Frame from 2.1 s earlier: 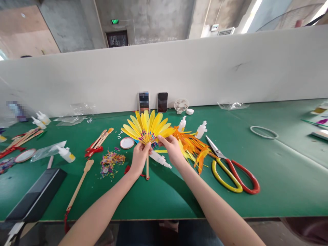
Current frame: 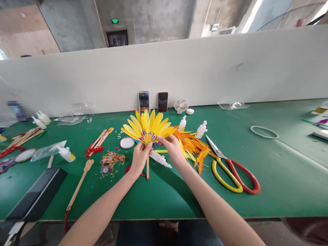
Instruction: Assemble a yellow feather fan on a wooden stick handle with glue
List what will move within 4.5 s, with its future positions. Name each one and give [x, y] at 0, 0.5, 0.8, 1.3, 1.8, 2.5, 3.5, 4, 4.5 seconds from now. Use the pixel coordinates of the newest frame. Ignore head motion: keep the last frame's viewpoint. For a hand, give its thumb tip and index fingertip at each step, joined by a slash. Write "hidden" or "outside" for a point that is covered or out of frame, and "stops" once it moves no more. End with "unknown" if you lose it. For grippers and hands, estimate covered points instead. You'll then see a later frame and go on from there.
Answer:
yellow feather fan with wooden handle: [148, 132] [148, 132] [140, 130] [134, 130] [137, 129] [143, 125] [125, 123] [132, 123] [133, 122]
left hand: [152, 142]/[151, 145] [152, 142]/[150, 145] [146, 138]/[145, 142] [140, 137]/[141, 142] [142, 137]/[144, 142] [151, 140]/[151, 144] [133, 135]/[137, 138] [141, 138]/[141, 141] [141, 137]/[142, 140]
right hand: [157, 135]/[159, 138] [157, 135]/[159, 139] [155, 136]/[156, 139] [142, 157]/[145, 156] [143, 154]/[149, 157] [147, 149]/[150, 153] [155, 143]/[155, 147] [176, 138]/[175, 140] [203, 152]/[200, 153]

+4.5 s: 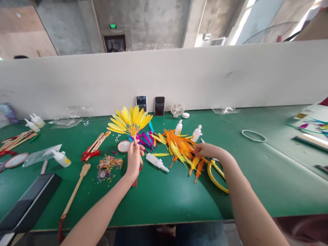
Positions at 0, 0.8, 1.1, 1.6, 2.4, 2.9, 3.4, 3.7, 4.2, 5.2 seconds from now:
yellow feather fan with wooden handle: [132, 126] [133, 127] [133, 126] [133, 126] [139, 125] [143, 126] [139, 126] [129, 127] [125, 127] [124, 126]
small bunch of orange and yellow feathers: [198, 165] [201, 169] [201, 169] [198, 164] [177, 151] [170, 144] [150, 150] [148, 153] [144, 151] [135, 141]
left hand: [140, 141]/[140, 144] [140, 142]/[141, 144] [141, 142]/[141, 144] [141, 142]/[141, 144] [145, 142]/[144, 142] [150, 146]/[150, 148] [150, 147]/[150, 152] [144, 144]/[143, 150] [141, 140]/[139, 148] [139, 141]/[138, 149]
right hand: [199, 156]/[196, 157] [198, 157]/[198, 158] [204, 167]/[199, 163] [196, 153]/[193, 153] [177, 144]/[180, 147] [171, 139]/[176, 145] [150, 146]/[156, 151] [152, 144]/[156, 151] [146, 155]/[149, 154] [150, 148]/[153, 152]

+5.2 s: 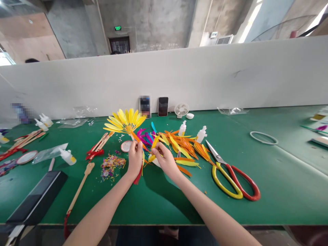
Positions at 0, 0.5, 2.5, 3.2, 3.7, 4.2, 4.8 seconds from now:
yellow feather fan with wooden handle: [127, 126] [121, 124] [123, 123] [133, 122] [130, 122] [134, 125] [135, 124]
small bunch of orange and yellow feathers: [138, 141] [129, 135] [145, 169] stops
single golden-yellow feather: [155, 143] [166, 136] [151, 137] [143, 139] stops
left hand: [142, 141]/[141, 149] [135, 137]/[133, 146] [139, 139]/[141, 145] [145, 143]/[144, 149] [143, 142]/[142, 149] [147, 142]/[145, 150] [145, 141]/[142, 151]
right hand: [152, 148]/[155, 153] [162, 141]/[165, 147] [153, 146]/[149, 144] [144, 148]/[147, 150] [146, 149]/[150, 155] [148, 148]/[150, 156] [148, 150]/[148, 157]

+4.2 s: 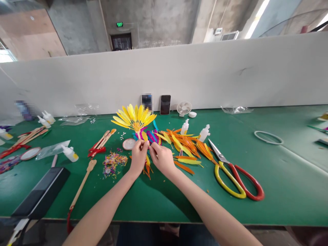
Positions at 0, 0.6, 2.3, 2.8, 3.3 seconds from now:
right hand: [150, 146]/[152, 154] [150, 148]/[150, 155] [137, 150]/[139, 158] [107, 168]/[108, 171] [143, 143]/[141, 146]

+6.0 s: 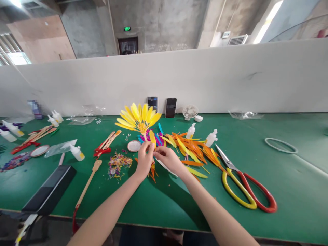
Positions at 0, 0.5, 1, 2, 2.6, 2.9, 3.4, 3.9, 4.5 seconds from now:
yellow feather fan with wooden handle: [141, 122] [146, 126] [146, 128] [156, 133] [159, 137] [160, 140] [162, 142] [161, 145] [161, 146]
white glue bottle: [167, 167] [167, 167] [171, 163] [178, 153] [181, 154] stops
single golden-yellow feather: [152, 138] [173, 135] [159, 153] [179, 139] [186, 139] [186, 139] [187, 139] [189, 139] [186, 139]
left hand: [154, 143]/[154, 149] [154, 145]/[159, 145] [154, 145]/[156, 137] [160, 149]/[159, 153] [159, 152]/[160, 155] [158, 153]/[159, 155] [161, 151]/[160, 155] [159, 149]/[162, 148] [139, 148]/[137, 151]
right hand: [152, 152]/[156, 158] [169, 147]/[166, 149] [162, 161]/[160, 165] [171, 147]/[169, 154] [178, 143]/[176, 150] [178, 143]/[176, 150] [179, 143]/[176, 150] [181, 141]/[178, 148] [177, 144]/[175, 151]

